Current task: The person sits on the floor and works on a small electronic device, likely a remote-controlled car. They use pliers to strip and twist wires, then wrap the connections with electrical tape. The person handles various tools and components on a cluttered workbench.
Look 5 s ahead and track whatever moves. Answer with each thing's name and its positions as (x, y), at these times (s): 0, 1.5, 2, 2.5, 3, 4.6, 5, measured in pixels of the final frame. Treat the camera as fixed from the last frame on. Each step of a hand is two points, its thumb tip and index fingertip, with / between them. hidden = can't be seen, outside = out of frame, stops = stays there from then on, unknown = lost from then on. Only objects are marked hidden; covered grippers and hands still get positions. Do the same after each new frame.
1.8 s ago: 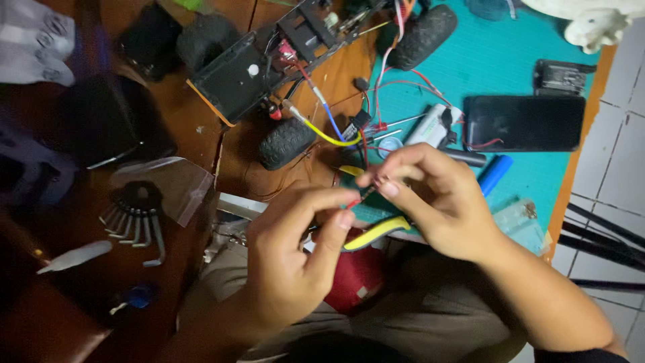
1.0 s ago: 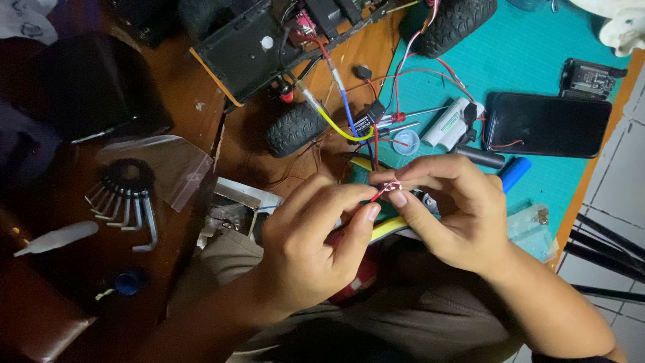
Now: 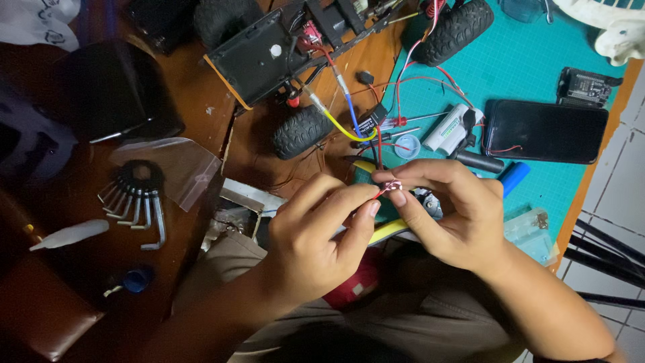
red and black wire piece: (377, 196) (381, 195) (332, 180) (329, 168) hidden (150, 274) (150, 274)
small wired switch: (393, 186) (396, 186) (404, 173) (382, 154) (364, 138) stops
roll of black electrical tape: hidden hidden hidden hidden hidden (223, 291) (201, 306)
left hand: (372, 204)/(373, 189) (372, 204)/(371, 188) (321, 183)/(317, 174) (324, 179)/(328, 171) (154, 361)/(147, 359) (231, 290)/(217, 292) (211, 326)/(211, 320)
right hand: (395, 193)/(402, 172) (397, 192)/(406, 179) (402, 182)/(406, 169) (390, 202)/(387, 187) (421, 159)/(417, 130) unknown

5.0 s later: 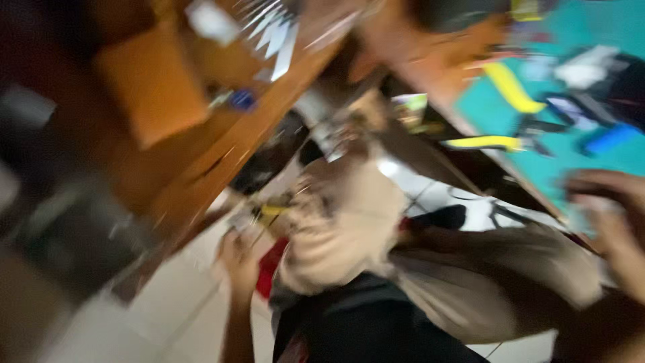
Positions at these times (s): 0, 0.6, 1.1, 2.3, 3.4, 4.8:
small wired switch: (488, 97) (488, 97) (488, 97) (488, 97) (532, 85) (542, 96)
roll of black electrical tape: (241, 221) (571, 180) (559, 151) (534, 162) stops
yellow-handled pliers: (512, 123) (512, 123) (512, 123) (530, 164) (557, 173) (557, 173)
left hand: (246, 241)/(246, 236) outside outside (580, 193)/(580, 158) (642, 54)/(643, 43) outside
right hand: (567, 215)/(556, 194) (644, 217)/outside outside outside (607, 90)/(629, 63) outside/(644, 68)

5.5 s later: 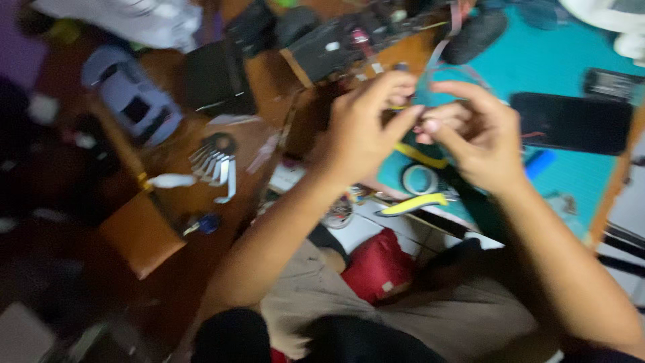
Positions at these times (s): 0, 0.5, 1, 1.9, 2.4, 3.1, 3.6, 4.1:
red and black wire piece: hidden hidden hidden (421, 116) (422, 127) (435, 131) stops
small wired switch: (420, 128) hidden hidden (434, 139) (441, 133) stops
left hand: (418, 106)/(413, 81) (180, 258)/(172, 249) (199, 269)/(197, 268) (433, 119)/(440, 112) (413, 133)/(410, 128) (427, 140)/(423, 133) stops

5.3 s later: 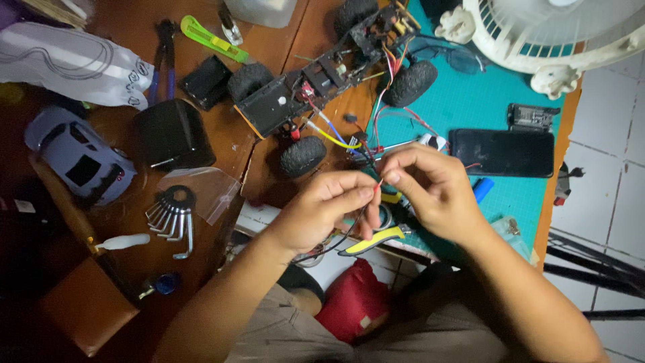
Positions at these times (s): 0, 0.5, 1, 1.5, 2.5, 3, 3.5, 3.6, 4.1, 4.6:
red and black wire piece: (351, 228) (376, 182) (375, 180) (365, 180) (369, 171) stops
left hand: (371, 191)/(378, 201) (373, 186)/(368, 181) (364, 182)/(369, 198) (358, 182)/(357, 177) (360, 175)/(360, 172) (359, 175)/(359, 174) (360, 174)/(360, 173) (360, 175)/(360, 173) (361, 175)/(360, 173) (368, 180)/(363, 179)
right hand: (388, 174)/(388, 173) (389, 173)/(388, 170) (389, 173)/(388, 171) (395, 168)/(390, 158) stops

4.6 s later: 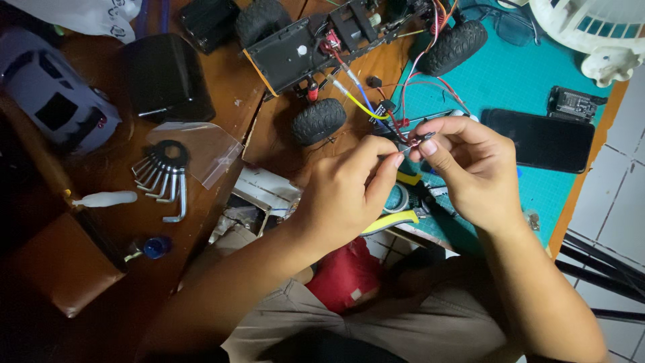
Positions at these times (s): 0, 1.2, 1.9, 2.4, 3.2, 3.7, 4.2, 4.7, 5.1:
red and black wire piece: (403, 151) (401, 153) (401, 152) (404, 152) (403, 152) (402, 153) (403, 155) (402, 153) (376, 163)
small wired switch: (415, 141) (409, 149) stops
right hand: (425, 144)/(421, 132) (419, 153)/(418, 140) (419, 152)/(423, 143) (417, 153)/(422, 144) (417, 153)/(419, 146) (415, 156)/(418, 147) (416, 156)/(418, 148) (415, 155)/(417, 149) (417, 149)/(426, 135)

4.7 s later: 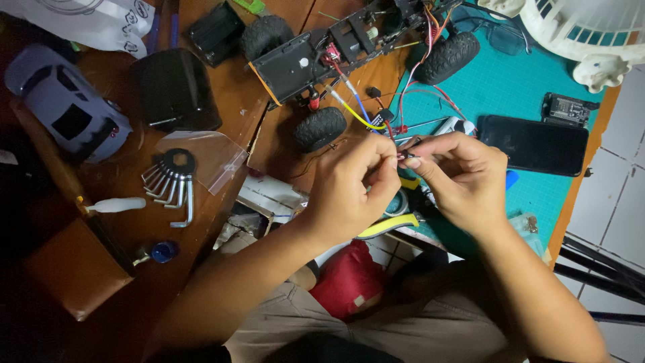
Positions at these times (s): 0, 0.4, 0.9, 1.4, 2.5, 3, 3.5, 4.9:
red and black wire piece: (398, 157) (373, 167) (379, 161) (337, 230) (414, 163) (414, 162) (339, 255) (386, 160)
small wired switch: (404, 155) (403, 152) (411, 139) stops
left hand: (392, 162)/(388, 161) (391, 163)/(386, 150) (384, 164)/(380, 158) (391, 173)/(396, 185) (407, 178)/(408, 174) (400, 180)/(410, 173) (394, 191)/(398, 209) (374, 173)/(381, 181)
right hand: (412, 160)/(414, 154) (414, 154)/(422, 140) (409, 164)/(408, 151) (412, 169)/(414, 165) (416, 161)/(418, 159) (419, 159)/(417, 157) (420, 162)/(420, 161) (433, 150)/(419, 140)

